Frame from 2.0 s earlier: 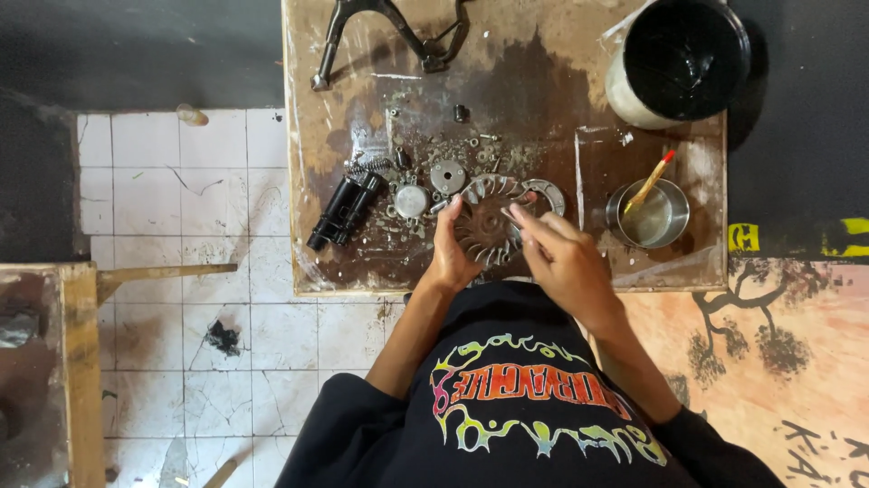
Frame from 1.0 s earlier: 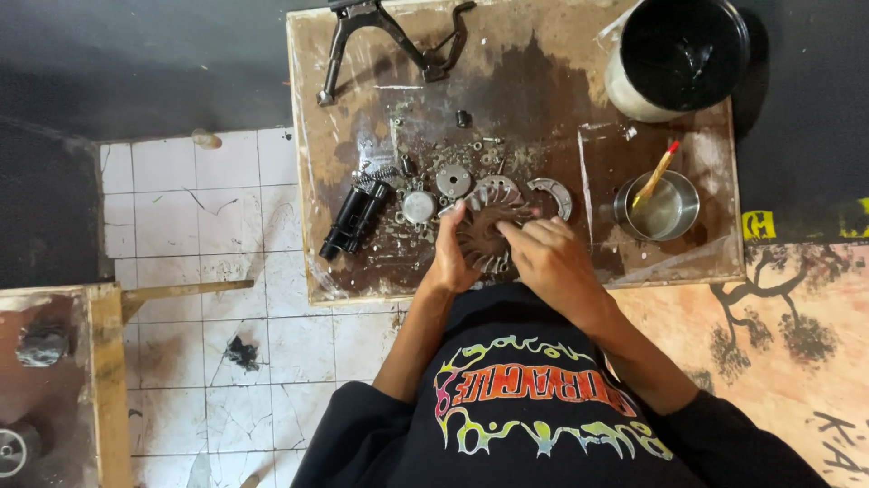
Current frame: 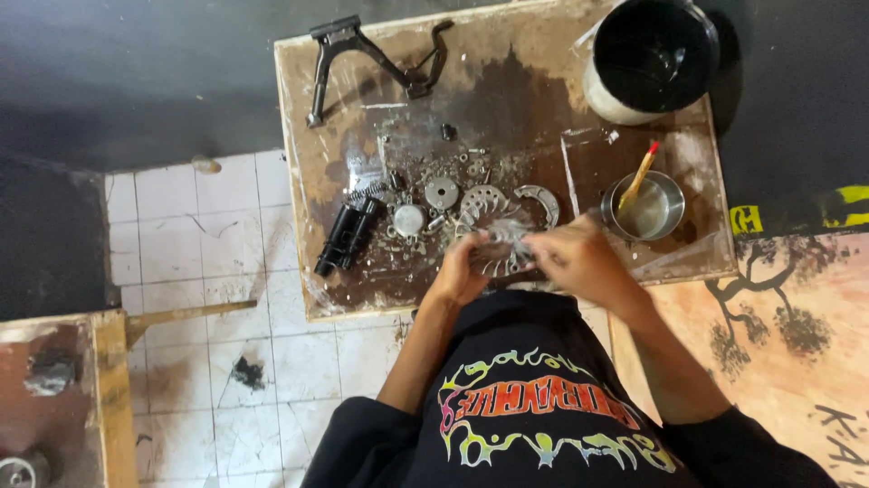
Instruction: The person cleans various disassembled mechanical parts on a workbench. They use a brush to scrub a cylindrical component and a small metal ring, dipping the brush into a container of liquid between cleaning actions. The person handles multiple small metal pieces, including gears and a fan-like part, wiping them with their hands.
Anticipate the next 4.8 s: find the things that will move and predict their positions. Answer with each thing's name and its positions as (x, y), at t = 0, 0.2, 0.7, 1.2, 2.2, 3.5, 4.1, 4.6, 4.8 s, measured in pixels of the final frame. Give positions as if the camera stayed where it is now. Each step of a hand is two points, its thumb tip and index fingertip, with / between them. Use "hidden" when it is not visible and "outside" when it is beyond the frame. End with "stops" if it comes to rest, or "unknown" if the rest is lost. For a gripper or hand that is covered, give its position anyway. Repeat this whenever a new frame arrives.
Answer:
finned metal fan disc: (505, 248) (491, 215) (489, 162) (457, 202) (488, 243) stops
folded reddish-brown sandpaper: hidden (603, 195) (610, 218) (628, 205) (668, 205) (507, 218) (511, 208) (514, 201) (513, 208)
small silver metal bushing: (434, 224) (434, 224) (434, 224) (434, 224) (432, 213) (504, 216) (504, 222) (506, 225) (499, 228)
left hand: (484, 231)/(510, 227) (489, 232)/(491, 225) (446, 251)/(436, 241) (449, 245)/(436, 238) (434, 216)/(432, 210) (483, 202)/(505, 232) (483, 203)/(501, 234) (476, 207)/(490, 242) (470, 212)/(482, 245)
right hand: (539, 251)/(530, 244) (608, 202)/(609, 192) (606, 220)/(610, 219) (632, 213)/(630, 202) (666, 204)/(667, 201) (520, 227)/(512, 200) (520, 232)/(501, 207) (518, 219)/(523, 176) (507, 233)/(497, 201)

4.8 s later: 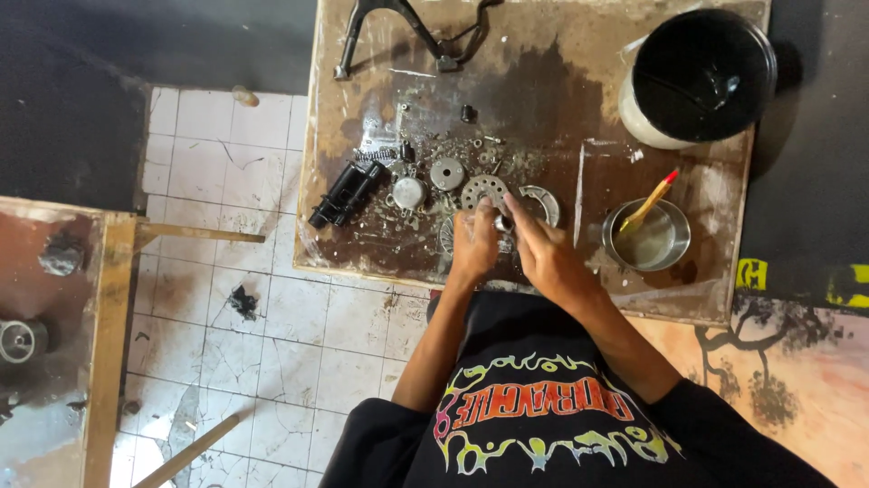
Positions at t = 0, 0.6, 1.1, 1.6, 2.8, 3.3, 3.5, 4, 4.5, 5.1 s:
folded reddish-brown sandpaper: (527, 206) (517, 230) (516, 231) (523, 219) (506, 244) (505, 232) (513, 226) (488, 212) (485, 205) (497, 209)
left hand: (485, 201)/(490, 237) (489, 207)/(477, 243) (490, 208)/(485, 247) (511, 213)/(515, 209) (459, 198)/(480, 195) (461, 195)/(468, 206) (484, 198)/(486, 204) (498, 206)/(510, 208) (515, 215)/(515, 186) (496, 217)/(498, 194)
right hand: (515, 231)/(511, 195) (536, 255)/(524, 237) (527, 247)/(520, 230) (538, 234)/(533, 219) (514, 253)/(509, 250) (513, 241)/(509, 253) (512, 239)/(503, 243) (518, 239)/(511, 240) (522, 240)/(514, 235) (529, 242)/(525, 246)

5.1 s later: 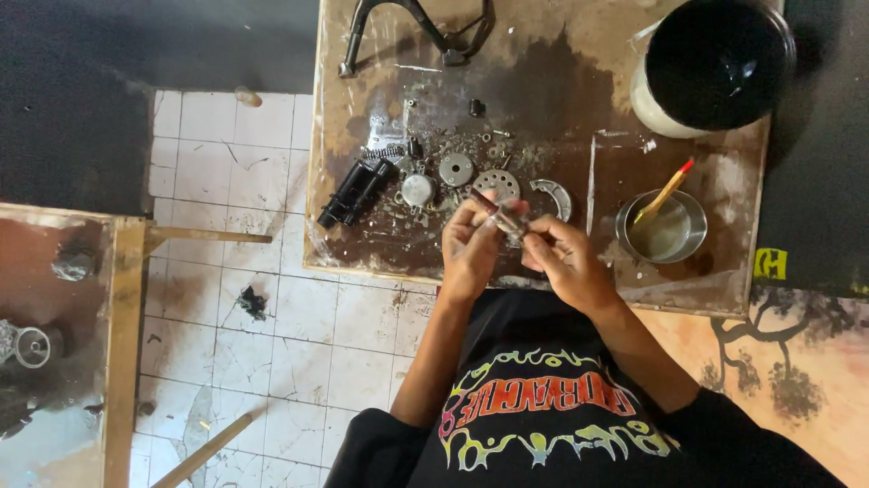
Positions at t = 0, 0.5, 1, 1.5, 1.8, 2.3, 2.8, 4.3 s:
folded reddish-brown sandpaper: (494, 211) (498, 239) (545, 207) (549, 182) (550, 178) (546, 194) (538, 202) (567, 189)
small silver metal bushing: (506, 224) (466, 212) (528, 207) (534, 208) (538, 209) (544, 210) hidden (529, 209)
left hand: (494, 219)/(495, 197) (441, 189)/(458, 167) (538, 204)/(548, 200) (565, 194)/(564, 193) (549, 185)/(551, 192) (549, 209)/(556, 202) (538, 205)/(544, 223) (528, 216)/(547, 190)
right hand: (528, 244)/(524, 248) (537, 264)/(537, 275) (563, 236)/(570, 231) (566, 223)/(570, 196) (569, 213)/(570, 197) (569, 223)/(560, 207) (555, 238)/(550, 216) (576, 218)/(576, 189)

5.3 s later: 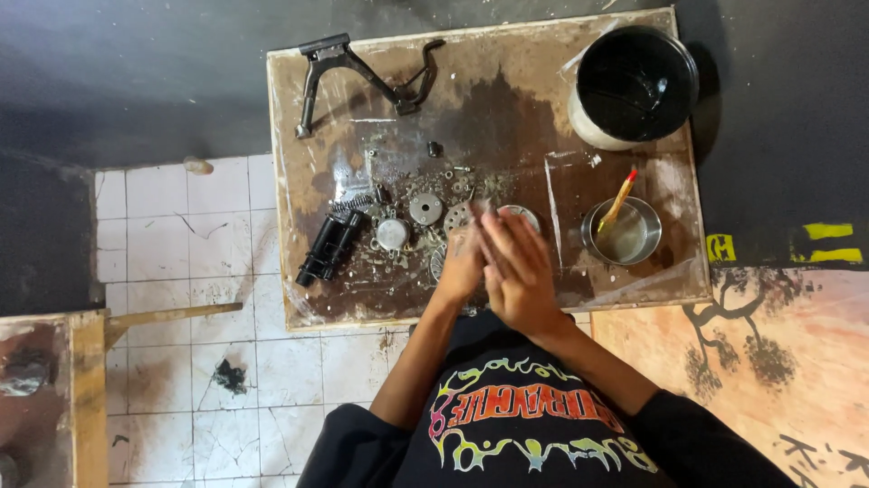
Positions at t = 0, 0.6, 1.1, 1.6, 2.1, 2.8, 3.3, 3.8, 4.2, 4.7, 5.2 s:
folded reddish-brown sandpaper: (485, 241) (508, 238) (504, 243) (497, 241) (495, 250) (480, 248) (497, 220) (506, 227) (579, 218) (651, 238) (645, 240)
small silver metal bushing: hidden (493, 239) (490, 245) hidden hidden hidden (491, 233) (494, 236) (461, 246) (436, 253) (436, 255)
left hand: (475, 219)/(503, 238) (467, 216)/(498, 238) (478, 226)/(488, 253) (484, 234)/(489, 250) (472, 227)/(495, 239) (478, 229)/(494, 246) (470, 222)/(487, 248) (499, 237)/(506, 234) (472, 227)/(470, 250) (442, 251)/(432, 245) (431, 250)/(429, 239)
right hand: (491, 261)/(489, 225) (493, 251)/(498, 226) (496, 249)/(493, 227) (489, 245)/(490, 232) (487, 259)/(483, 240) (489, 270)/(481, 254) (499, 239)/(493, 220) (513, 232)/(511, 220) (579, 219)/(580, 211) (641, 245)/(641, 242) (643, 242)/(648, 231)

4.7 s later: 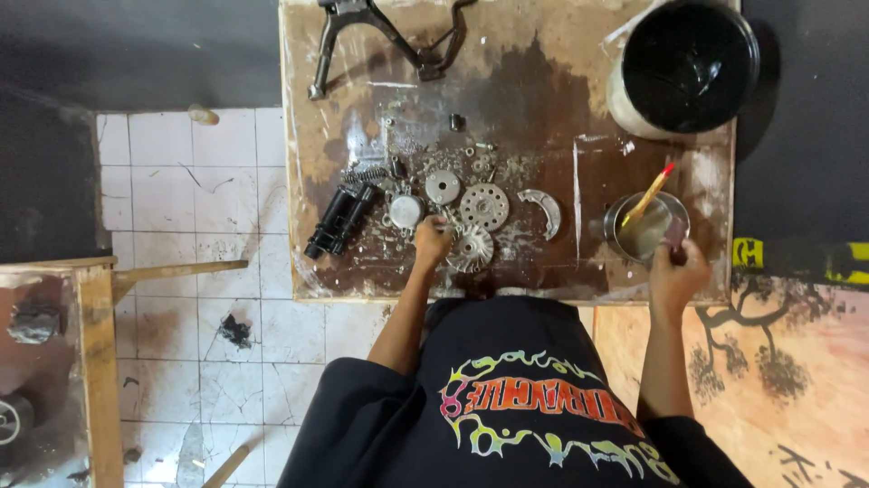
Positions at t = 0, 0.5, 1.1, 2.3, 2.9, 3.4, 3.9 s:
folded reddish-brown sandpaper: (675, 236) (668, 236) (654, 242) hidden hidden (644, 247) (644, 247)
black tubular metal bracket: (342, 220) (342, 220) (346, 207) (352, 243) (452, 247) (490, 269) (481, 278)
yellow paintbrush with red tip: (649, 195) (649, 195) (649, 195) (669, 224) (746, 229) (560, 229) (564, 237)
left hand: (451, 227)/(442, 220) (441, 225)/(439, 214) (351, 232)/(323, 214) (353, 245)/(343, 245) (431, 238)/(433, 216) (477, 205)/(487, 222) (465, 208)/(472, 231)
right hand: (663, 243)/(664, 240) (665, 238)/(672, 226) (644, 242)/(647, 237) (651, 220)/(650, 211) (725, 218)/(741, 205) (531, 208)/(528, 201) (545, 216)/(545, 218)

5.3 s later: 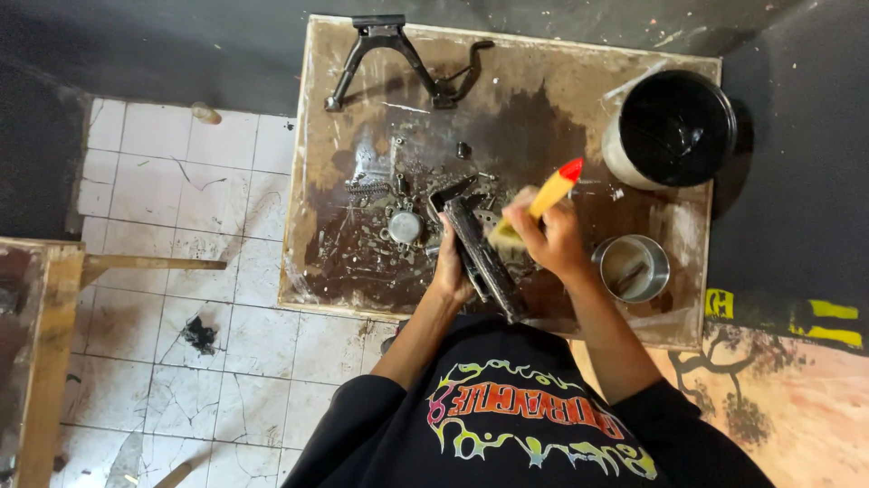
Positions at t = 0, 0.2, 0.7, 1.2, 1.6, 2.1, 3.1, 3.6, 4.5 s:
black tubular metal bracket: (477, 251) (471, 246) (445, 240) (440, 238) (424, 240) (412, 235) (428, 250) (447, 238) (443, 230)
yellow paintbrush with red tip: (536, 206) (520, 205) (565, 234) (548, 274) (533, 260) (561, 240) (515, 265) (536, 296) (531, 272)
left hand: (437, 215)/(477, 223) (429, 214)/(476, 222) (399, 217)/(441, 219) (401, 215)/(430, 218) (384, 221)/(413, 203) (363, 223)/(400, 214) (386, 239)/(434, 230) (436, 254)/(470, 220) (458, 254)/(455, 207)
right hand: (510, 210)/(511, 215) (496, 203)/(499, 211) (525, 228)/(524, 232) (522, 261)/(529, 255) (509, 250)/(518, 254) (525, 226)/(529, 233) (486, 253)/(497, 260) (499, 261)/(512, 273) (506, 269)/(501, 270)

